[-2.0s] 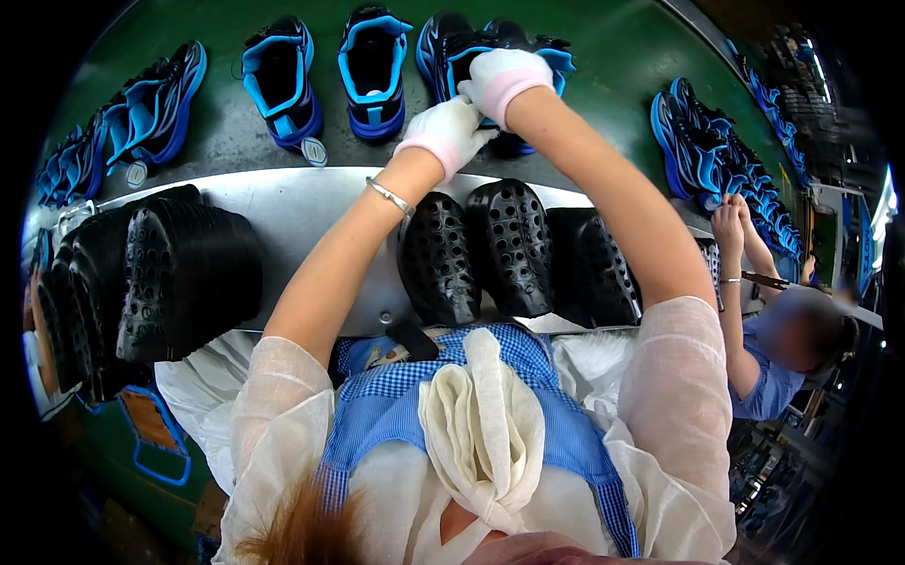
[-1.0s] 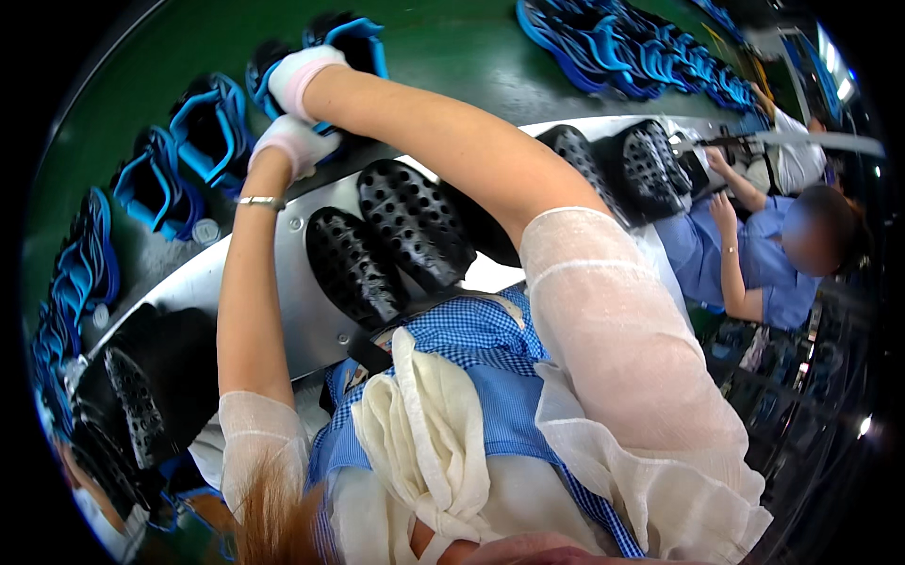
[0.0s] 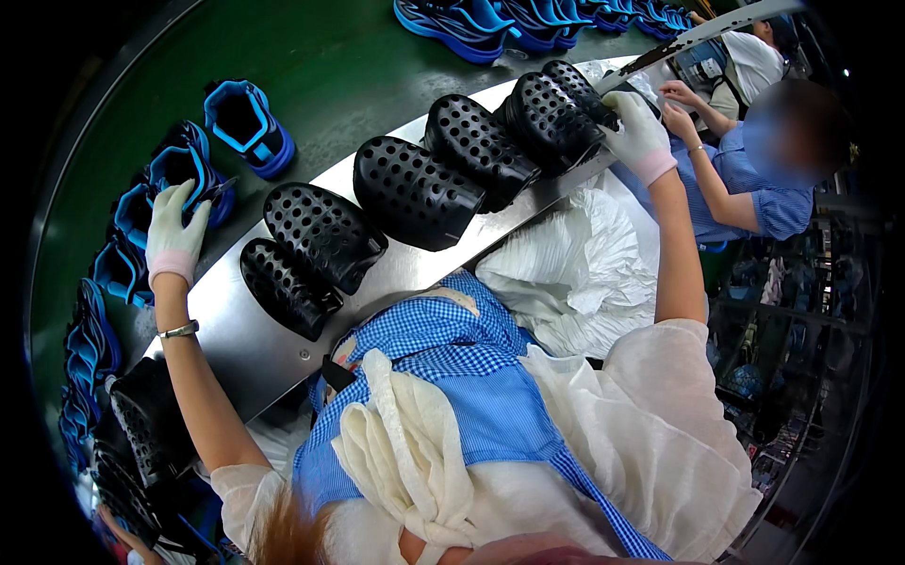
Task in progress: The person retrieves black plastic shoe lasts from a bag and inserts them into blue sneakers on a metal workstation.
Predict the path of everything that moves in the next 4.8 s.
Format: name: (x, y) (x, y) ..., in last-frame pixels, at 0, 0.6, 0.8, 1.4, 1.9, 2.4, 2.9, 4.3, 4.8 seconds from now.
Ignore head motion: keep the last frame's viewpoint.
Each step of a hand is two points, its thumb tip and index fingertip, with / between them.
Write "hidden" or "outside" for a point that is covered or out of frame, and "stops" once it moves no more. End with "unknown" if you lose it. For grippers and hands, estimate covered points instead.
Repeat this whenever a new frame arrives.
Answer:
blue and black sneaker: (187, 167) (140, 246) stops
blue and black sneaker: (249, 127) (249, 127) (249, 127) (249, 127) (210, 139) (209, 147) (207, 145) (191, 171) (169, 196)
blue and black sneaker: (450, 31) (450, 31) (450, 31) (450, 31) (450, 31) (450, 31) (450, 31) (272, 133) (262, 129)
blue and black sneaker: hidden hidden hidden hidden hidden hidden hidden (331, 93) (308, 109)
black perforated shoe last: (583, 93) (311, 110) (193, 196) (211, 171) hidden hidden hidden hidden hidden
left hand: (201, 203)/(188, 181) (251, 157)/(259, 110) (185, 193)/(215, 150) (204, 174)/(220, 159) (257, 161)/(253, 156) (262, 176)/(252, 181) (262, 173)/(249, 171) (222, 190)/(207, 169) (282, 169)/(278, 150)
right hand: (601, 127)/(608, 101) (393, 129)/(374, 70) (247, 200)/(236, 155) (227, 187)/(259, 154) (216, 142)/(244, 121) (223, 145)/(230, 137) (226, 141)/(231, 132) (339, 106)/(348, 86) (578, 136)/(578, 107)

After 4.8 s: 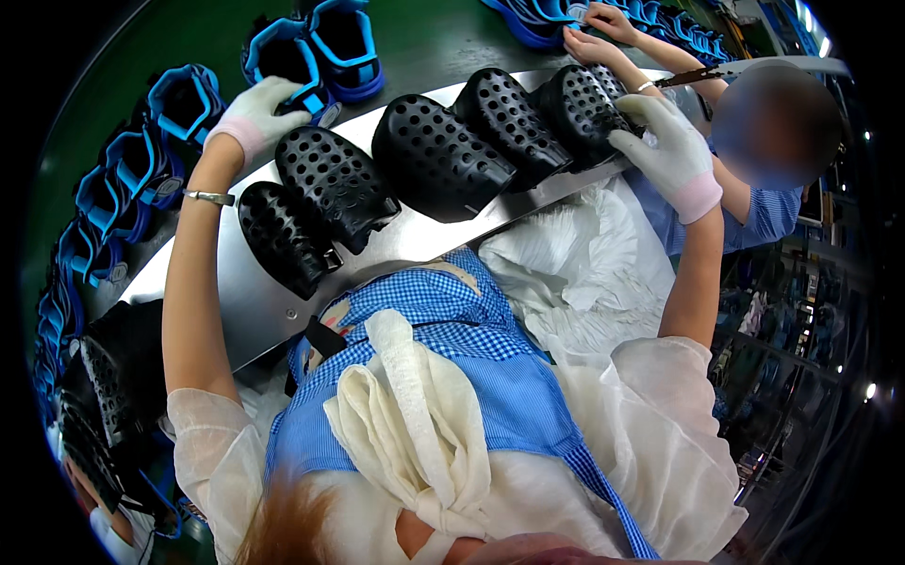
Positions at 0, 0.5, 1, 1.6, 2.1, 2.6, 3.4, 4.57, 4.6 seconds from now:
blue and black sneaker: (286, 68) (272, 67) (210, 74) (210, 74) (236, 76) (238, 84) (229, 86) (186, 93) (186, 93)
black perforated shoe last: (611, 96) (612, 98) (445, 34) (222, 107) hidden hidden hidden hidden hidden
left hand: (300, 112)/(298, 93) (277, 111)/(274, 88) (249, 33)/(291, 18) (182, 82)/(206, 77) (300, 108)/(290, 100) (295, 127)/(288, 118) (277, 131)/(264, 130) (245, 104)/(234, 76) (248, 102)/(238, 74)
right hand: (615, 140)/(620, 112) (625, 157)/(623, 122) (517, 87)/(499, 11) (224, 121)/(265, 93) (272, 58)/(289, 49) (264, 85)/(264, 80) (253, 80)/(273, 73) (650, 127)/(663, 108) (652, 122)/(665, 102)

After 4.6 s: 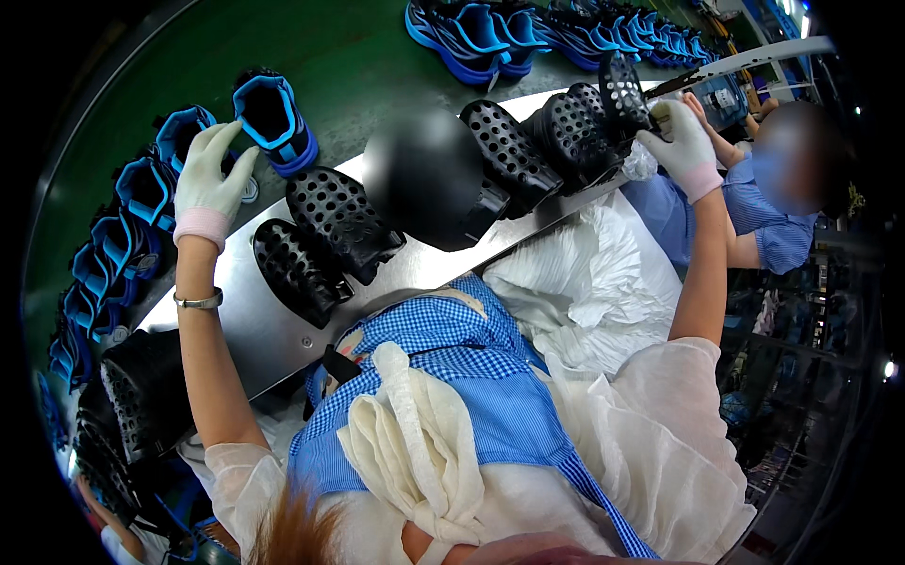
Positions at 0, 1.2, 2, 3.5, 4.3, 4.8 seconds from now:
blue and black sneaker: (190, 141) (153, 184) stops
blue and black sneaker: (276, 121) (276, 121) (233, 123) (233, 139) (226, 138) (198, 152)
blue and black sneaker: (455, 40) (455, 40) (455, 40) (323, 87) (285, 88) (285, 88)
blue and black sneaker: hidden hidden hidden (373, 60) (316, 63) (316, 63)
black perforated shoe last: (624, 96) (260, 120) hidden hidden hidden hidden
left hand: (249, 149)/(238, 122) (269, 155)/(263, 135) (309, 152)/(298, 153) (276, 158)/(260, 172) (243, 141)/(223, 121) (262, 136)/(251, 119)
right hand: (639, 134)/(650, 112) (278, 126)/(302, 105) (265, 121)/(269, 114) (355, 74)/(370, 66) (638, 163)/(633, 133) (649, 165)/(649, 137)

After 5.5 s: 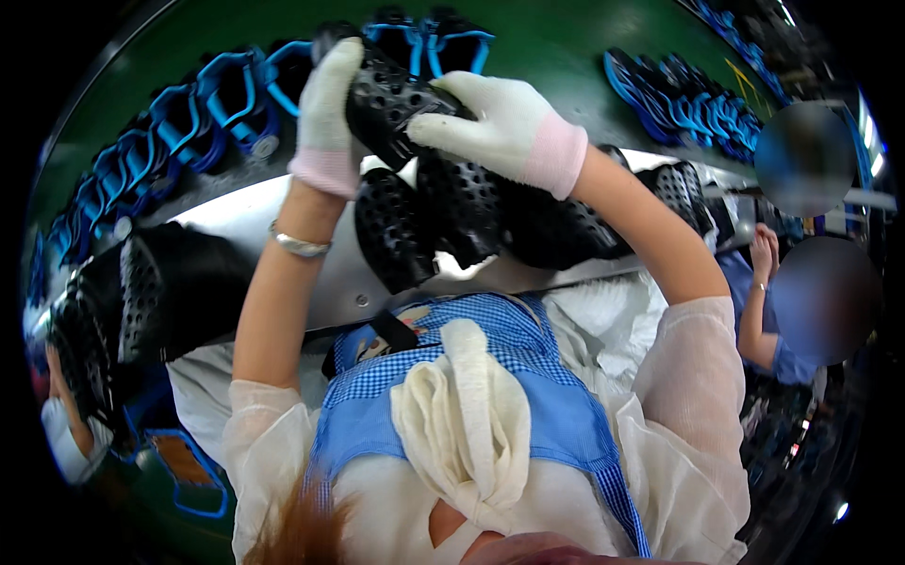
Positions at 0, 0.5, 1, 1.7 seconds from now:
blue and black sneaker: (396, 42) (396, 42) (384, 57) (373, 58)
black perforated shoe last: (389, 99) (414, 73) hidden hidden
left hand: (350, 45)/(375, 48) (394, 100)/(384, 86) (427, 104)/(417, 91) (422, 115)/(403, 107)
right hand: (420, 130)/(436, 104) (441, 81)/(471, 78) (406, 65)/(414, 64) (383, 68)/(393, 65)

